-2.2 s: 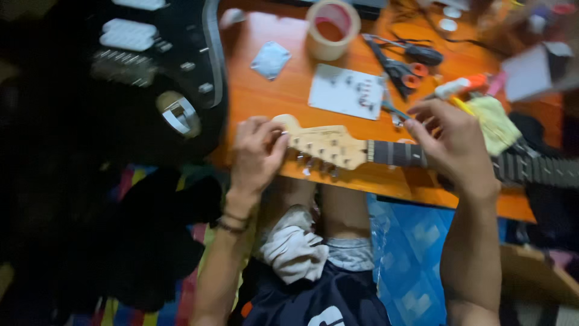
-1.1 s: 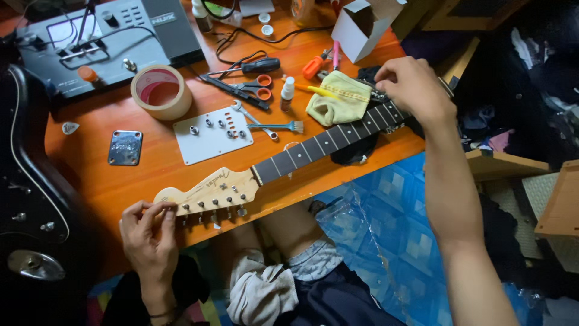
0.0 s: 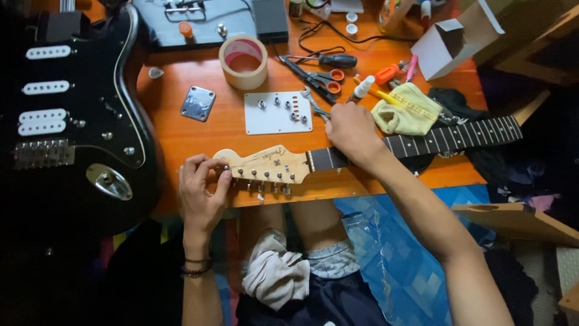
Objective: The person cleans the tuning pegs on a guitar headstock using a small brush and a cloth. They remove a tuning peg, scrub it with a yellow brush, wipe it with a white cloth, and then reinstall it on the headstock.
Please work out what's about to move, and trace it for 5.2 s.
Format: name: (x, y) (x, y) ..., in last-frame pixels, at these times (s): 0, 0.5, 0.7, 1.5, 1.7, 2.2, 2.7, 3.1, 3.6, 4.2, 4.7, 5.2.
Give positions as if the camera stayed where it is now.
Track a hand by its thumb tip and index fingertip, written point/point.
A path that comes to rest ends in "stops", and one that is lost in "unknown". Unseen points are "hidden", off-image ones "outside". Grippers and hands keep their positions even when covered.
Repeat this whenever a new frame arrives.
small silver open-end wrench: (316, 106) (320, 102) (324, 97) (237, 143) (228, 146) (220, 148) (222, 147) (238, 154) (243, 145) (216, 147) (210, 153) (222, 150)
left hand: (228, 172)/(225, 165) (223, 171)/(226, 167) (223, 172)/(225, 165) (220, 179)/(205, 152) (219, 178)/(204, 151) (215, 178)/(203, 152) (213, 177)/(201, 152) (220, 178)/(204, 150) (220, 179)/(205, 151) (217, 177)/(204, 152) (216, 177)/(202, 153) (220, 178)/(202, 148)
right hand: (328, 124)/(340, 126) (330, 121)/(340, 126) (342, 112)/(350, 116) (241, 122)/(241, 131) (230, 125)/(235, 136) (218, 134)/(230, 135) (219, 131)/(225, 139) (247, 134)/(254, 143) (251, 134)/(265, 138) (213, 143)/(224, 129) (207, 148)/(210, 143) (220, 142)/(231, 138)

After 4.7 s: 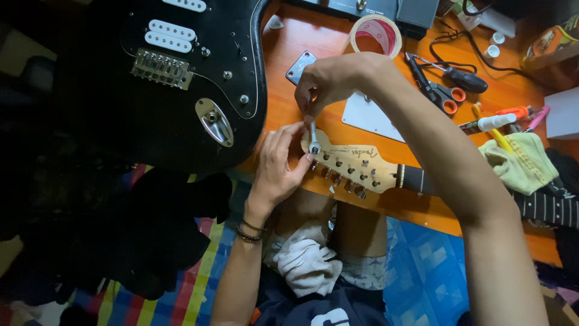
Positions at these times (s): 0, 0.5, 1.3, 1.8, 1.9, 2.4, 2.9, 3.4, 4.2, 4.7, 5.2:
small silver open-end wrench: (312, 129) (324, 131) (343, 141) (330, 129) (325, 128) (315, 129) (316, 128) (333, 137) (347, 127) (324, 131) (317, 134)
right hand: (309, 123)/(311, 118) (326, 122)/(334, 121) (355, 132)/(373, 148) (330, 118)/(332, 122) (328, 117)/(330, 121) (311, 120)/(313, 118) (313, 119)/(313, 117) (340, 128)/(346, 132) (363, 126)/(355, 131) (333, 124)/(328, 127) (323, 125)/(315, 128)

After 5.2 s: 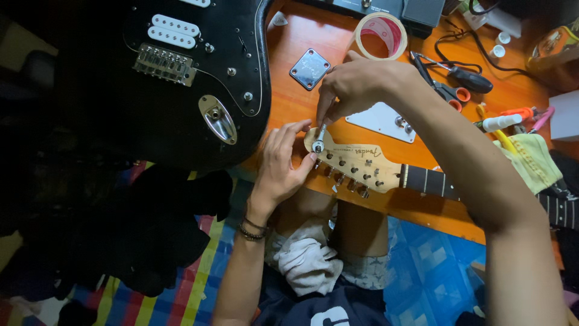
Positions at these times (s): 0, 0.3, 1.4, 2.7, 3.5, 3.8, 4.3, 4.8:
small silver open-end wrench: (321, 132) (322, 131) (341, 146) (323, 133) (340, 147) (342, 134) (325, 133) (318, 134)
left hand: (312, 156)/(311, 122) (313, 156)/(311, 122) (315, 156)/(312, 120) (312, 156)/(311, 122) (315, 156)/(313, 123) (315, 156)/(316, 135) (314, 157)/(311, 133) (313, 155)/(308, 132)
right hand: (328, 123)/(319, 126) (326, 125)/(320, 126) (356, 147)/(351, 146) (326, 123)/(322, 125) (355, 148)/(350, 144) (353, 128)/(345, 127) (329, 126)/(326, 124) (319, 128)/(317, 122)

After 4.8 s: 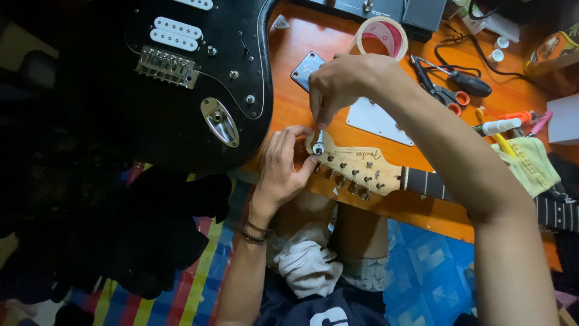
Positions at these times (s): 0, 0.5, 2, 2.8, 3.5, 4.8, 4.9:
small silver open-end wrench: (320, 137) (324, 138) (325, 133) (321, 137) (336, 151) (350, 140) (345, 137)
right hand: (321, 131)/(318, 125) (326, 134)/(326, 127) (327, 124)/(334, 119) (321, 131)/(324, 121) (343, 147)/(352, 153) (358, 136)/(361, 142) (353, 134)/(357, 133)

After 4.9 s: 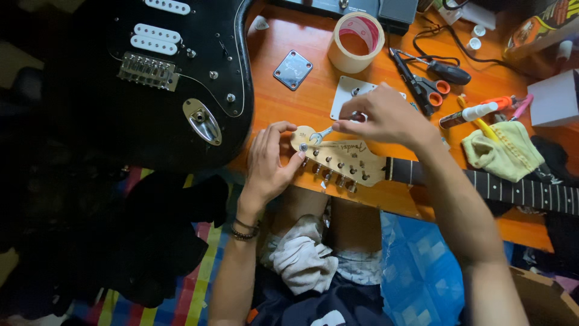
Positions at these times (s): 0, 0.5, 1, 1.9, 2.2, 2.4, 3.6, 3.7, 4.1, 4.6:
small silver open-end wrench: (328, 130) (311, 129) (305, 131) (313, 136) (319, 141) (320, 144) (306, 131) (305, 131) (305, 132) (313, 135)
left hand: (303, 156)/(295, 132) (301, 154)/(292, 125) (299, 153)/(290, 121) stops
right hand: (335, 126)/(340, 125) (312, 121)/(319, 118) (304, 120)/(308, 114) (318, 131)/(327, 132) (325, 138)/(333, 140) (327, 143)/(343, 153) (308, 123)/(316, 120) (305, 123)/(310, 119) (306, 123)/(311, 125) (317, 127)/(317, 126)

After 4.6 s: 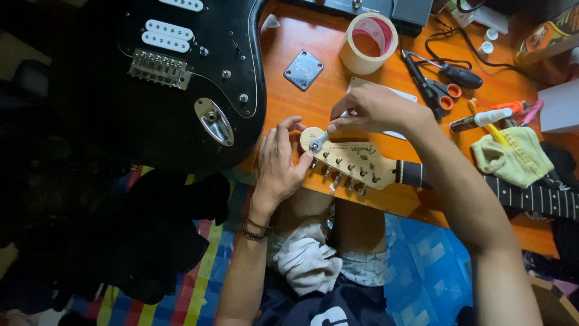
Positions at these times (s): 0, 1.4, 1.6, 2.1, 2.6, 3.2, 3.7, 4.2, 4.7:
small silver open-end wrench: (324, 137) (394, 128) (452, 183) (419, 260) (410, 273) (440, 250) (459, 208) (480, 170) (454, 131)
left hand: (309, 157)/(300, 121) (309, 155)/(303, 126) (306, 148)/(306, 128) (322, 153)/(325, 144) (316, 153)/(316, 146) (305, 149)/(308, 146) (343, 144)/(326, 163) (378, 106)/(381, 98) (377, 101)/(377, 94)
right hand: (329, 128)/(328, 127) (408, 128)/(408, 133) (468, 189)/(457, 189) (438, 264)/(424, 270) (422, 277)/(410, 283) (443, 268)/(430, 270) (465, 226)/(446, 242) (489, 192)/(473, 198) (462, 144)/(461, 153)

